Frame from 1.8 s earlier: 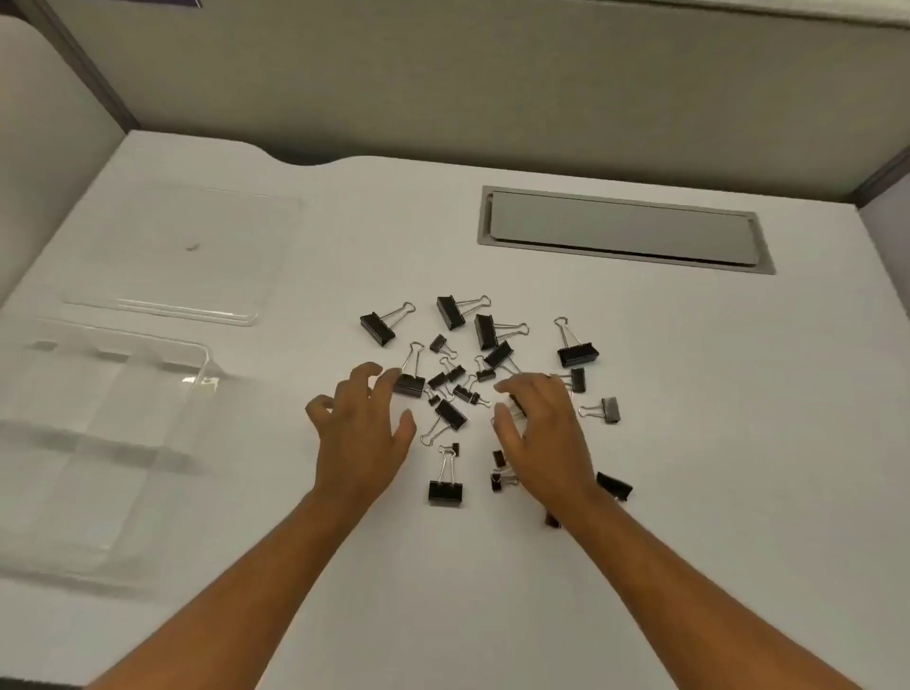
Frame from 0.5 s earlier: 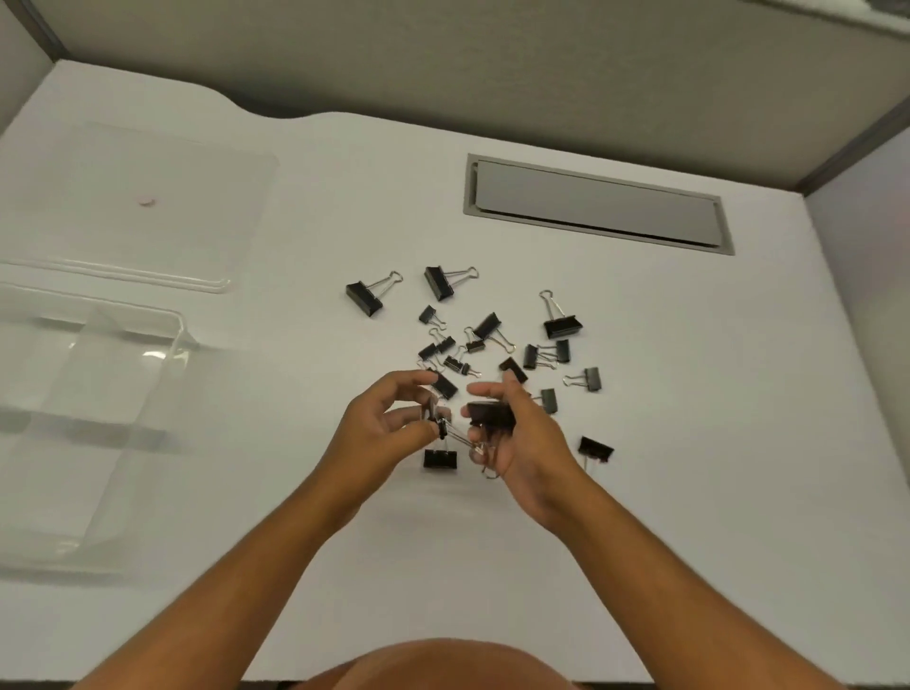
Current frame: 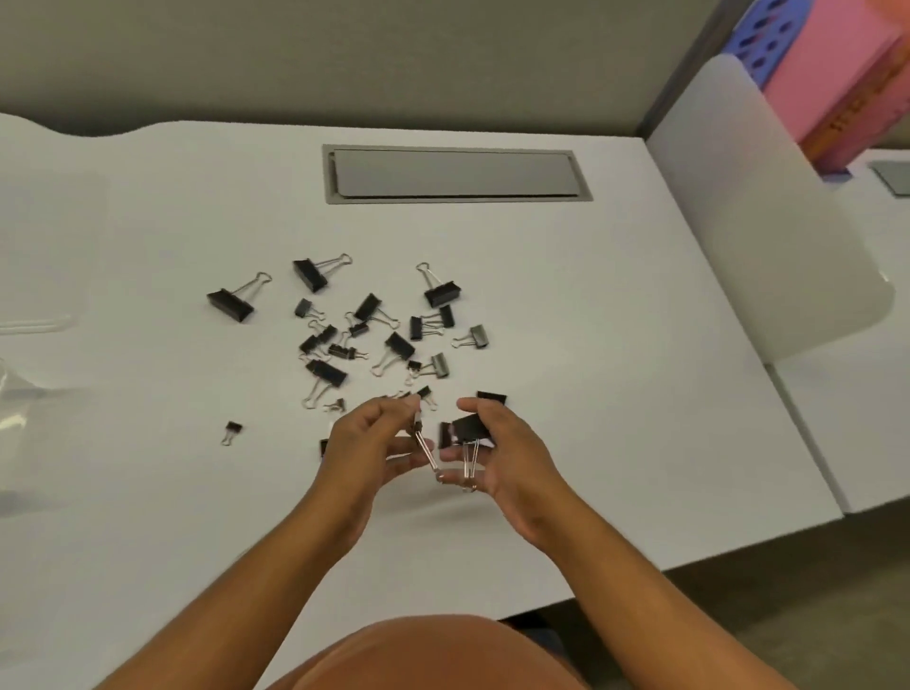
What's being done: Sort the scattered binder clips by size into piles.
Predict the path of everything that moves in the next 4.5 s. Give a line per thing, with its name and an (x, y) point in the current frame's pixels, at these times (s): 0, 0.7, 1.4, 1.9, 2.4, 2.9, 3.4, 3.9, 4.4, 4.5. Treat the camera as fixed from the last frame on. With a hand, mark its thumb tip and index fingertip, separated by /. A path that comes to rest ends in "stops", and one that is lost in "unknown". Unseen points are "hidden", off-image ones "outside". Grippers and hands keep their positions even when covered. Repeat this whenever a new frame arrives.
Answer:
large black binder clip: (230, 304) (230, 304) (230, 304) (240, 304) (238, 318) (559, 470) (616, 456) (627, 453) stops
large black binder clip: (310, 275) (310, 275) (310, 275) (310, 275) (318, 254) (611, 432) (634, 448) stops
large black binder clip: (469, 428) (634, 401) stops
large black binder clip: (415, 423) (581, 408) hidden hidden hidden (580, 425) stops
large black binder clip: (442, 293) (442, 293) (442, 293) (442, 293) (442, 293) (442, 293) (442, 293) (455, 291) (577, 336) (623, 406)
left hand: (413, 400)/(424, 413) (611, 396)/(588, 410) (492, 400)/(493, 383) (264, 326)/(226, 282) (262, 316)/(232, 295) (579, 485)/(579, 445) (632, 479)/(615, 429) (481, 292)/(450, 268) (609, 344)/(603, 304) (655, 417)/(656, 372)
right hand: (475, 405)/(454, 407) (621, 403)/(631, 386) (569, 376)/(563, 359) (346, 299)/(323, 277) (320, 269)/(312, 237) (599, 455)/(611, 408) (628, 473)/(627, 422) (640, 409)/(635, 379) (678, 379)/(672, 349) (690, 387)/(680, 363)

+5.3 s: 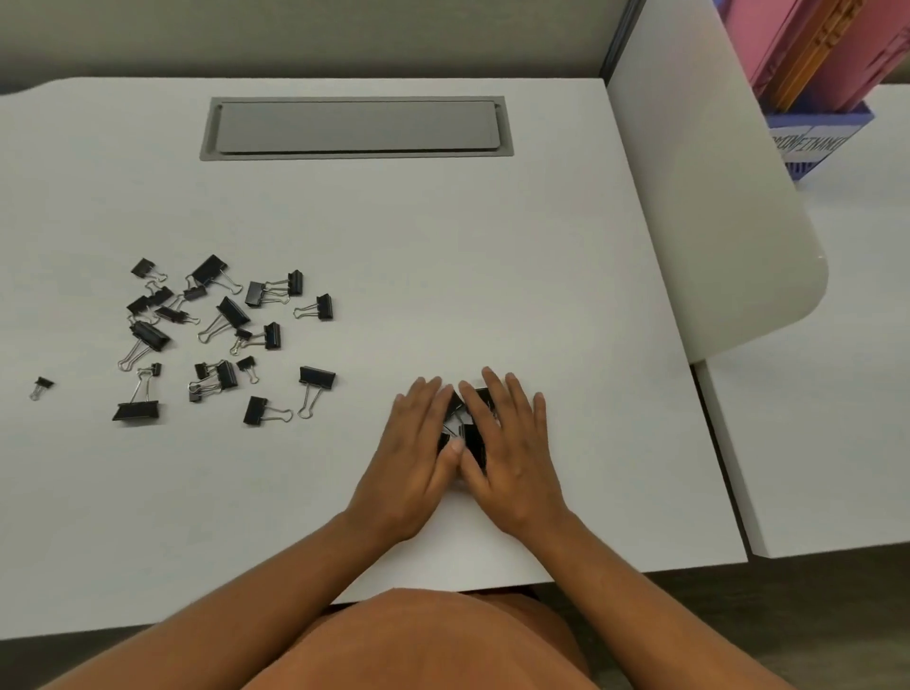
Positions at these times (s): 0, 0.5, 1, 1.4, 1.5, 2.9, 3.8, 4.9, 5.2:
large black binder clip: (473, 445) (505, 438) (507, 453) stops
large black binder clip: (483, 398) (504, 408) (515, 403) stops
medium-large black binder clip: (317, 377) (317, 377) (317, 377) (323, 383) (315, 383) (123, 431) (116, 471) stops
medium-large black binder clip: (136, 411) (136, 411) (136, 411) (136, 411) (136, 411) (84, 450) stops
medium-large black binder clip: (149, 336) (149, 336) (149, 336) (149, 336) (149, 336) (149, 336) hidden (75, 488) (61, 490)
medium-large black binder clip: (233, 312) (233, 312) (233, 312) (233, 312) (233, 312) (233, 312) (217, 315) (140, 408) (115, 439)
medium black binder clip: (256, 411) (256, 411) (252, 414) (224, 424) (215, 417) hidden (209, 417) stops
left hand: (456, 437)/(447, 385) (473, 426)/(461, 375) (267, 432)/(254, 397) (201, 444)/(215, 413) (200, 440)/(206, 413) (80, 468)/(84, 396) (148, 339)/(145, 326) (58, 462)/(61, 461) (50, 445)/(73, 438)
right hand: (463, 437)/(469, 383) (495, 430)/(506, 380) (328, 410)/(318, 365) (314, 412)/(306, 405) (309, 413)/(298, 401) (99, 458)/(97, 406) (191, 331)/(211, 308) (186, 426)/(121, 404) (150, 444)/(102, 411)

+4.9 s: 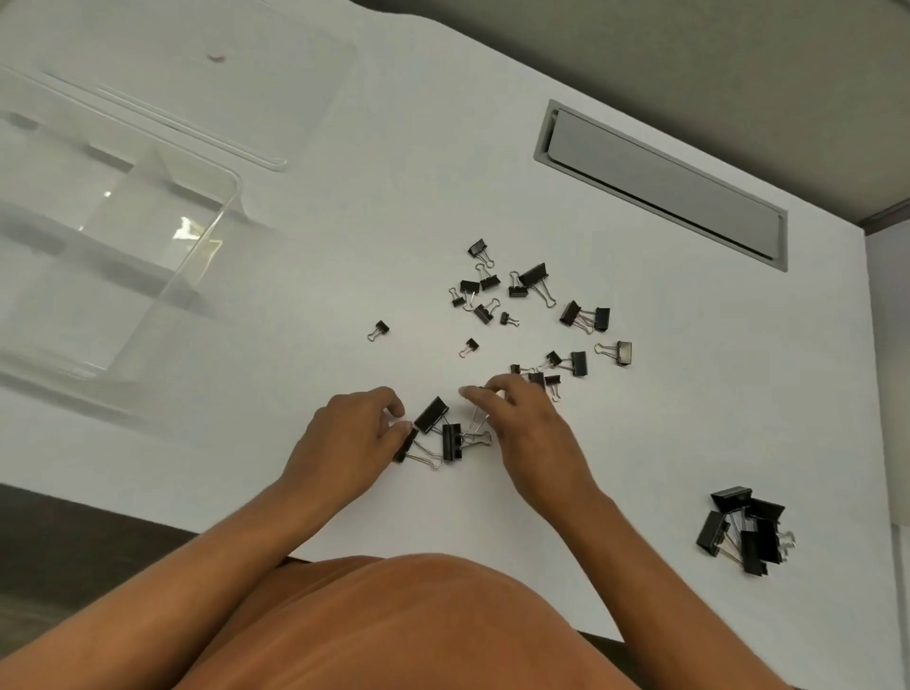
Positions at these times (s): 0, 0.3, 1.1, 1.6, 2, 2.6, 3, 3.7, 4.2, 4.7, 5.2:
large black binder clip: (711, 532) (711, 532) (711, 532) (711, 532) (711, 532) (711, 532) (711, 532) (721, 538) (782, 566) stops
large black binder clip: (765, 509) (765, 509) (765, 509) (765, 509) (765, 509) (765, 509) (765, 509) (771, 513) (825, 530) stops
large black binder clip: (731, 499) (731, 499) (731, 499) (731, 499) (731, 499) (731, 499) (731, 499) (735, 506) (790, 527) stops
medium-large black binder clip: (452, 442) (452, 442) (452, 442) (452, 442) (435, 444) (508, 495) (609, 512) hidden hidden hidden hidden
medium-large black binder clip: (405, 445) (407, 447) (401, 439) (398, 447) (407, 449) (490, 501) (591, 518) hidden hidden hidden hidden
medium-large black binder clip: (476, 398) (458, 417) (698, 507) stops
medium-large black binder clip: (533, 276) (533, 276) (538, 273) (451, 424) hidden hidden hidden (705, 543) hidden hidden hidden
left hand: (405, 418)/(399, 416) (422, 406)/(421, 400) (413, 455)/(443, 383) (402, 466)/(434, 388) (416, 470)/(442, 392) (503, 526)/(524, 469) (605, 542)/(625, 490) (699, 562)/(711, 510) (713, 538)/(734, 513) (705, 555)/(710, 516) (619, 483)/(617, 456)
right hand: (507, 425)/(468, 385) (479, 431)/(452, 385) (547, 288)/(538, 264) (467, 431)/(459, 411) (447, 473)/(445, 396) (525, 524)/(524, 473) (623, 540)/(626, 491) (723, 532)/(722, 498) (786, 560)/(777, 517) (777, 558)/(785, 520) (688, 519)/(683, 502)

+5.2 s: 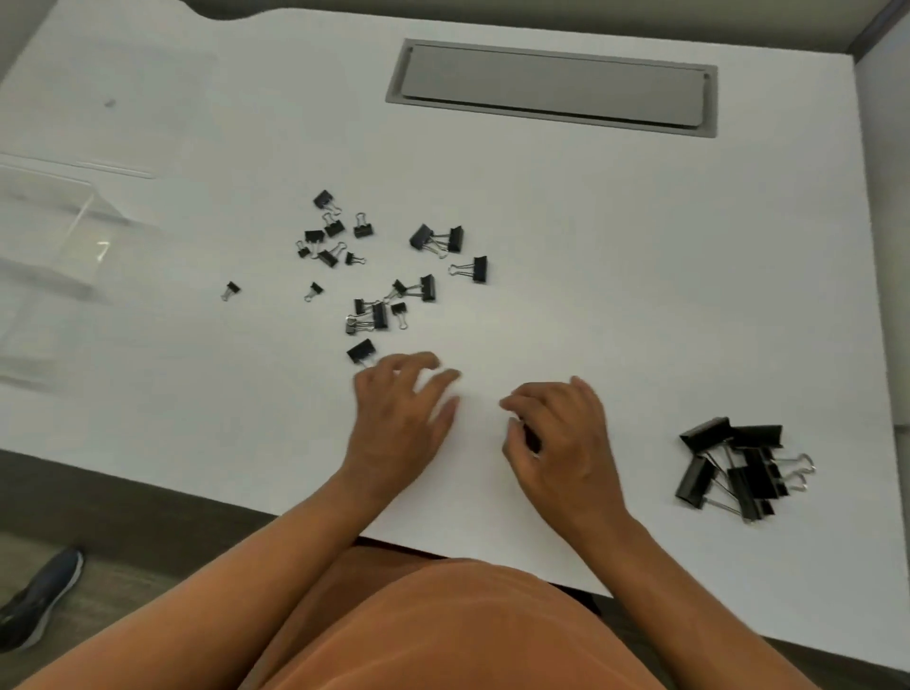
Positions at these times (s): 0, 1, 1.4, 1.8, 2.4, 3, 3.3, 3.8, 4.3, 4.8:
medium black binder clip: (361, 351) (273, 326) (293, 360) stops
medium black binder clip: (428, 287) (445, 288) (313, 371) stops
medium black binder clip: (380, 316) (380, 316) (380, 316) (380, 316) (379, 320) (406, 355) (420, 373) (407, 379) hidden hidden
medium black binder clip: (479, 269) (479, 269) (479, 269) (479, 269) (479, 269) (479, 269) (479, 270) (443, 373) (429, 398) (423, 400)
left hand: (451, 395)/(448, 368) (274, 342)/(271, 316) (287, 364)/(301, 351) (292, 369)/(292, 337) (301, 371)/(298, 333) (415, 340)/(411, 358) (427, 379)/(422, 374) (403, 386)/(409, 393) (420, 409)/(432, 420) (409, 405)/(420, 416)
right hand: (520, 422)/(510, 404) (427, 296)/(433, 269) (312, 386)/(308, 342) (326, 371)/(323, 316) (387, 338)/(381, 296) (408, 335)/(417, 311) (477, 285)/(475, 257) (449, 390)/(432, 345) (435, 409)/(407, 366) (420, 410)/(409, 377)

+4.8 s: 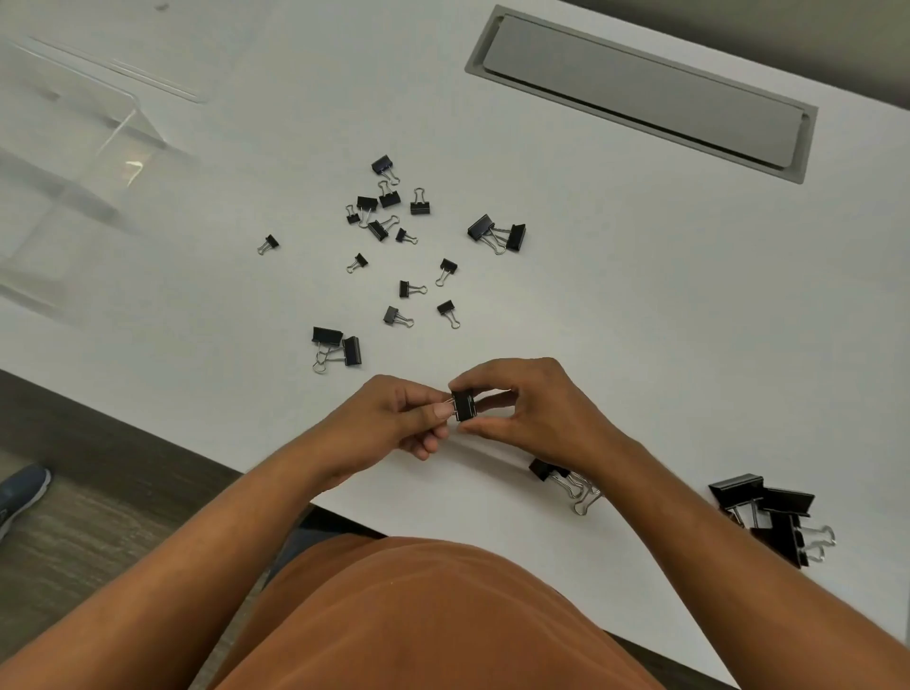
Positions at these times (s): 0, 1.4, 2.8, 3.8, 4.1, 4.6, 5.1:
medium black binder clip: (327, 337) (327, 337) (327, 337) (320, 352) stops
medium black binder clip: (516, 238) (527, 275) (411, 371) (380, 374) stops
medium black binder clip: (481, 228) (476, 230) (336, 356) (336, 356) (332, 360) stops
tiny black binder clip: (361, 259) (361, 259) (361, 259) (361, 259) (361, 259) (361, 259) (298, 255)
left hand: (451, 409)/(460, 422) (484, 243)/(462, 225) (316, 345)/(326, 318) (314, 365)/(344, 318) (309, 370)/(347, 328) (319, 297)/(339, 268) (275, 289)/(287, 263)
right hand: (462, 417)/(455, 380) (518, 287)/(530, 261) (398, 388)/(391, 348) (340, 400)/(372, 351) (315, 392)/(353, 338) (377, 340)/(389, 321) (373, 330)/(377, 314)

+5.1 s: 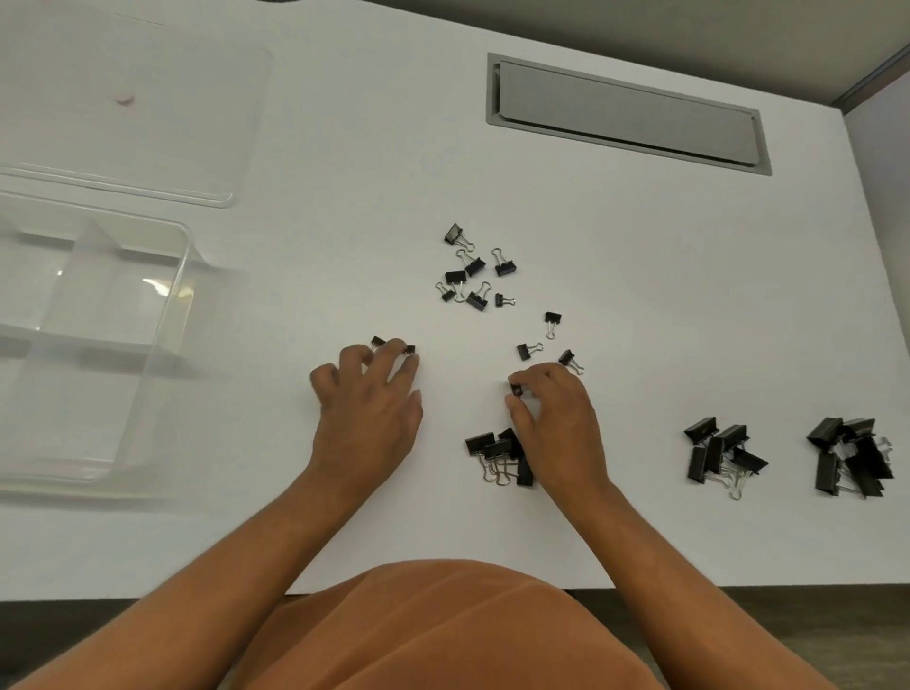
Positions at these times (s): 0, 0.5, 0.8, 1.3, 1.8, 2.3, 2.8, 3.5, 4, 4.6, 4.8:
small black binder clip: (455, 277) (455, 277) (455, 277) (455, 277) (455, 277) (455, 277) (464, 294) (455, 290) stops
tiny black binder clip: (499, 300) (499, 300) (499, 300) (512, 319) (473, 356) (394, 360) stops
small black binder clip: (566, 357) (566, 357) (566, 357) (566, 357) (566, 357) (566, 357) (566, 357) (566, 357) (566, 357) (548, 362) (550, 361)
left hand: (406, 392)/(404, 360) (386, 361)/(390, 349) (414, 347)/(415, 325) (441, 309)/(444, 303) (374, 347)/(371, 322) (366, 349)/(358, 338) (466, 310)/(455, 279) (436, 248)/(457, 218) (458, 318)/(463, 250) (514, 393)/(511, 347) (532, 379)/(525, 331)
right hand: (517, 401)/(514, 385) (518, 371)/(518, 348) (528, 318)/(522, 297) (520, 326)/(514, 318) (478, 360)/(470, 346) (409, 362)/(405, 351) (484, 317)/(479, 310) (441, 290)/(465, 262) (551, 295)/(551, 276) (553, 370)/(554, 350) (572, 369)/(581, 324)

